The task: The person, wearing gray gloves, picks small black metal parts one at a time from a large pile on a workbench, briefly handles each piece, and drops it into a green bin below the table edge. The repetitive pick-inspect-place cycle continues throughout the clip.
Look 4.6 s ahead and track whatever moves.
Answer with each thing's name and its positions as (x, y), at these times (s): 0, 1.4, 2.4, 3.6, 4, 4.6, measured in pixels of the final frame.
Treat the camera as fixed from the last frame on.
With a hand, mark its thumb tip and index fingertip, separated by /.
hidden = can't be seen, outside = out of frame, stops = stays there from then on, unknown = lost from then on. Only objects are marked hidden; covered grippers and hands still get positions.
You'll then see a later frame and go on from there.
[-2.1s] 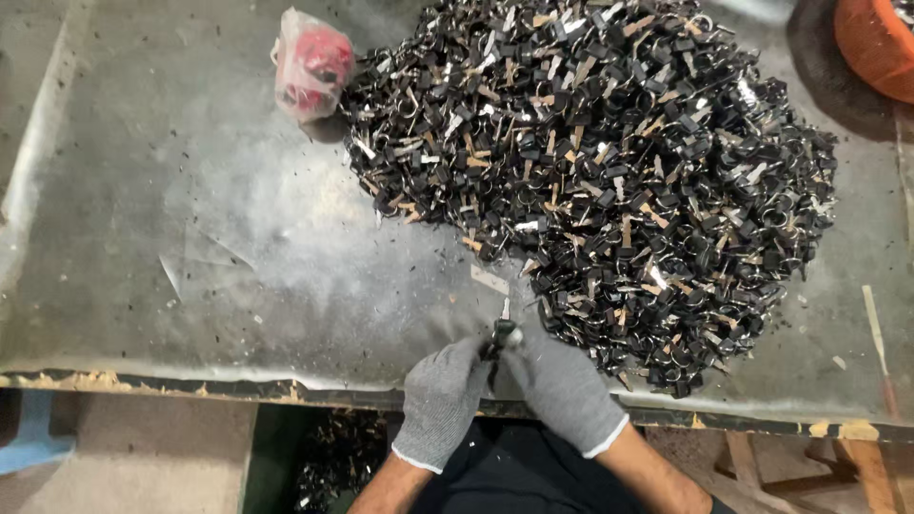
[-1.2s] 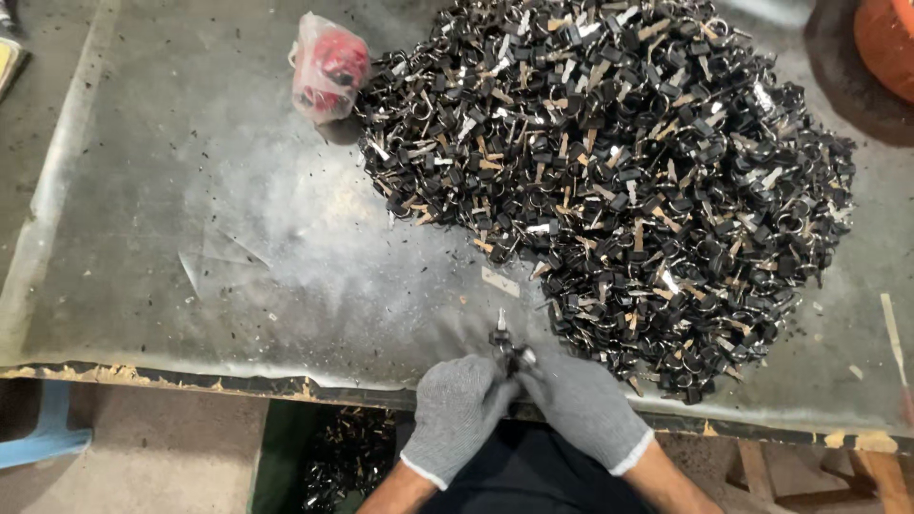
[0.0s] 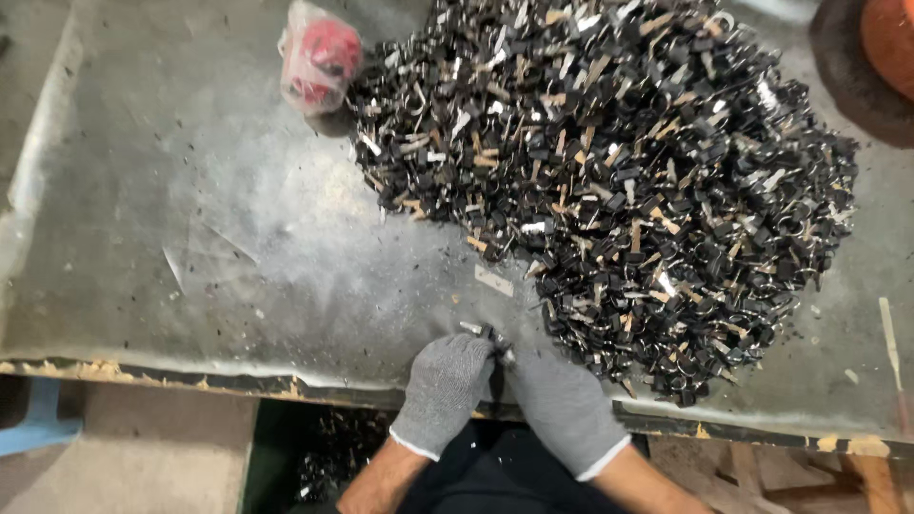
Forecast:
small metal scraping tool: (507, 357) (508, 362) (508, 364) (526, 367) (508, 388) (509, 359)
black-headed keys on a ring: (490, 337) (498, 358) (507, 339) hidden hidden hidden
black-headed keys on a ring: hidden hidden hidden (495, 291) (503, 335) (500, 331)
left hand: (489, 365)/(488, 350) (486, 374)/(479, 372) (489, 380)/(486, 374) (502, 304)/(501, 285) (499, 331)/(499, 318) (482, 359)/(480, 342)
right hand: (515, 364)/(527, 317) (521, 379)/(527, 365) (519, 382)/(526, 369) (520, 391)/(530, 341) (508, 409)/(519, 380) (501, 379)/(523, 314)

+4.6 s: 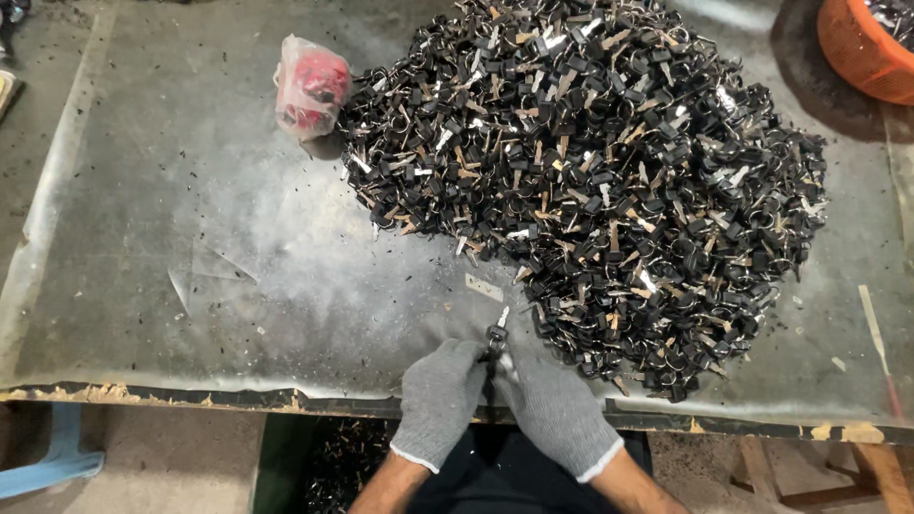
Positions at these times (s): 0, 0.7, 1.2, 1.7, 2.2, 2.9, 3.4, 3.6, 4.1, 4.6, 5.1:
small metal scraping tool: (506, 364) (501, 354) (501, 357) (502, 367) (503, 378) (517, 375) (527, 368) (514, 383) (510, 399) (509, 365) (499, 351)
black-headed keys on a ring: (496, 337) (496, 345) (500, 341) (497, 335) (498, 359) (499, 352) (519, 342) (522, 347) (497, 357) (497, 355) (497, 337)
left hand: (480, 365)/(477, 349) (483, 366)/(485, 359) (484, 367)/(483, 356) (475, 371)/(489, 343) (483, 383)/(472, 381) (492, 389)/(488, 378) (484, 361)/(490, 330) (503, 354)/(519, 328) (486, 364)/(486, 347) stops
right hand: (499, 384)/(517, 319) (512, 365)/(516, 348) (509, 365)/(523, 336) (509, 377)/(511, 358) (522, 396)/(524, 384) (521, 395)/(528, 337) (529, 387)/(543, 374) (518, 404)/(527, 376) (519, 430)/(528, 406) (508, 387)/(524, 339) (523, 376)/(523, 368)

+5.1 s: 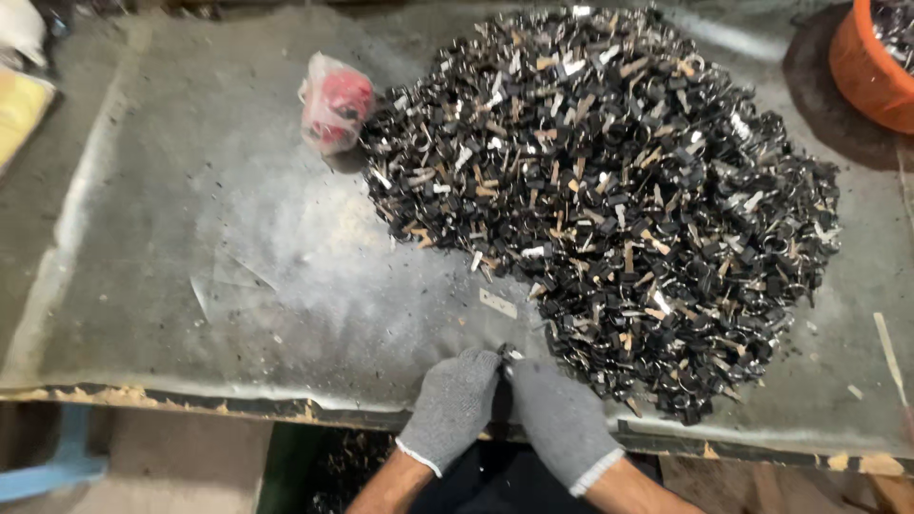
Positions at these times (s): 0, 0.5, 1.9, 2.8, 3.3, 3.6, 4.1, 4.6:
small metal scraping tool: (508, 367) (514, 366) hidden (516, 387) (519, 376) (526, 402) (527, 388) (528, 372)
black-headed keys on a ring: (507, 353) (506, 353) (510, 351) (506, 364) (510, 366) (503, 377) (504, 364) (509, 360)
left hand: (492, 379)/(492, 367) (487, 375)/(495, 349) (486, 383)/(490, 341) (495, 391)/(490, 386) (502, 384)/(495, 382) (491, 390)/(488, 367) (500, 383)/(496, 362) (492, 391)/(496, 367)
right hand: (532, 393)/(532, 384) (519, 392)/(528, 330) (532, 389)/(531, 379) (506, 409)/(518, 397) (533, 388)/(543, 343) (526, 427)/(529, 394) (527, 407)/(538, 376) (521, 397)/(535, 359)

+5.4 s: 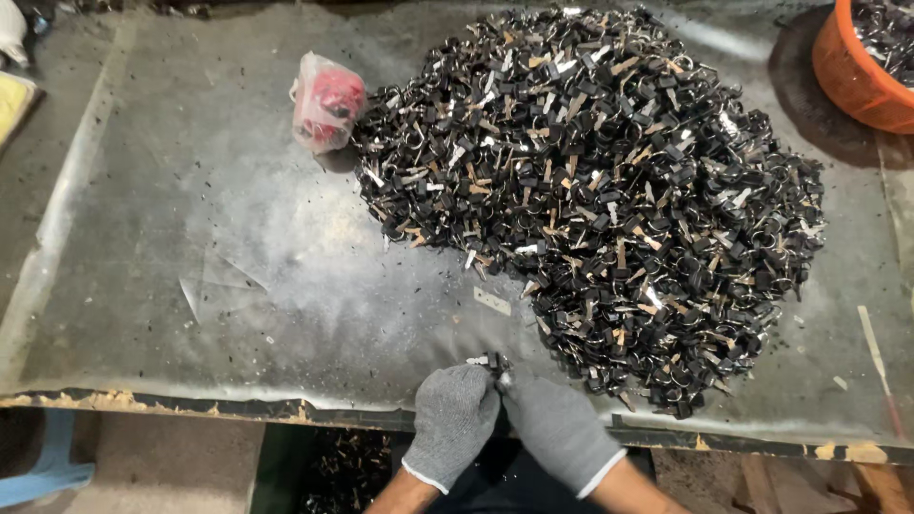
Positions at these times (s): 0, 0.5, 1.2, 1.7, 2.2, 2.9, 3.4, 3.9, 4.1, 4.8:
small metal scraping tool: (506, 378) (518, 376) (522, 373) (506, 367) (511, 365) (511, 362) (501, 379) (519, 382) (526, 383) (508, 378)
black-headed keys on a ring: hidden hidden (490, 349) (508, 352) (506, 348) (498, 343) (501, 360) (514, 360) (495, 358) (501, 354)
left hand: (489, 393)/(483, 391) (406, 408)/(401, 387) (499, 366)/(490, 355) (484, 376)/(487, 362) (487, 382)/(493, 362) (484, 379)/(482, 348) (491, 388)/(485, 384) (512, 363)/(511, 351) (490, 379)/(483, 349) (481, 387)/(489, 361)
right hand: (514, 400)/(527, 384) (521, 394)/(528, 367) (523, 391)/(528, 357) (526, 384)/(533, 373) (510, 388)/(526, 359) (497, 376)/(507, 344) (516, 395)/(520, 385) (525, 417)/(526, 407) (523, 399)/(544, 381) (524, 392)/(528, 369)

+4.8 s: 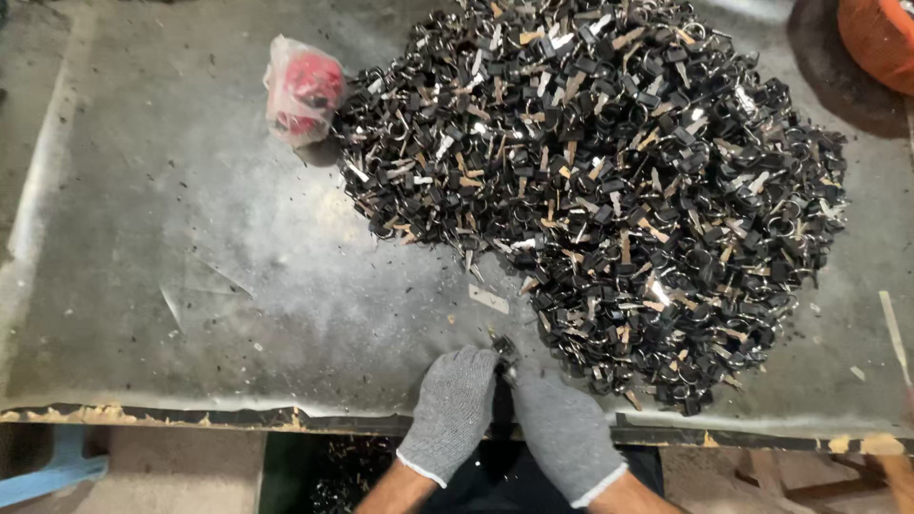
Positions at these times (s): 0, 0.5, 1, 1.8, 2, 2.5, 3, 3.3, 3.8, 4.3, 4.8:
black-headed keys on a ring: hidden hidden hidden hidden hidden hidden (510, 367) (494, 359) (502, 354) (496, 356) (497, 347)
left hand: (483, 383)/(490, 356) (483, 374)/(485, 339) (484, 373)/(485, 343) (487, 390)/(483, 382) (489, 391)/(484, 390) (432, 325)/(429, 304) (502, 379)/(499, 358) (488, 374)/(477, 342) (482, 376)/(486, 363) stops
right hand: (527, 386)/(531, 363) (526, 380)/(528, 370) (516, 372)/(525, 360) (529, 389)/(534, 382) (509, 389)/(521, 382) (508, 390)/(522, 361) (515, 411)/(526, 385) (513, 396)/(524, 357) (517, 380)/(529, 364) (517, 381)/(530, 332) (517, 375)/(524, 360)

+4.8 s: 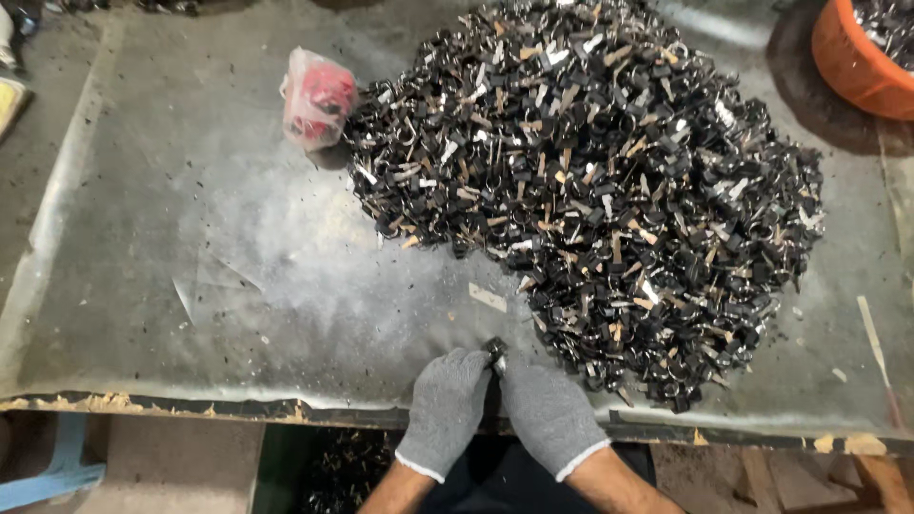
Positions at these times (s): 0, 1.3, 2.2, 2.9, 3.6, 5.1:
small metal scraping tool: (500, 364) (507, 373) (512, 378) (499, 365) (512, 362) (500, 366)
left hand: (485, 373)/(484, 360) (488, 386)/(483, 385) (487, 377)/(479, 363) (482, 371)/(484, 359) (482, 376)/(481, 363) (476, 380)/(478, 354)
right hand: (513, 377)/(520, 363) (513, 382)/(525, 330) (517, 407)/(528, 359) (527, 387)/(525, 370) (510, 379)/(521, 364) (505, 389)/(518, 368)

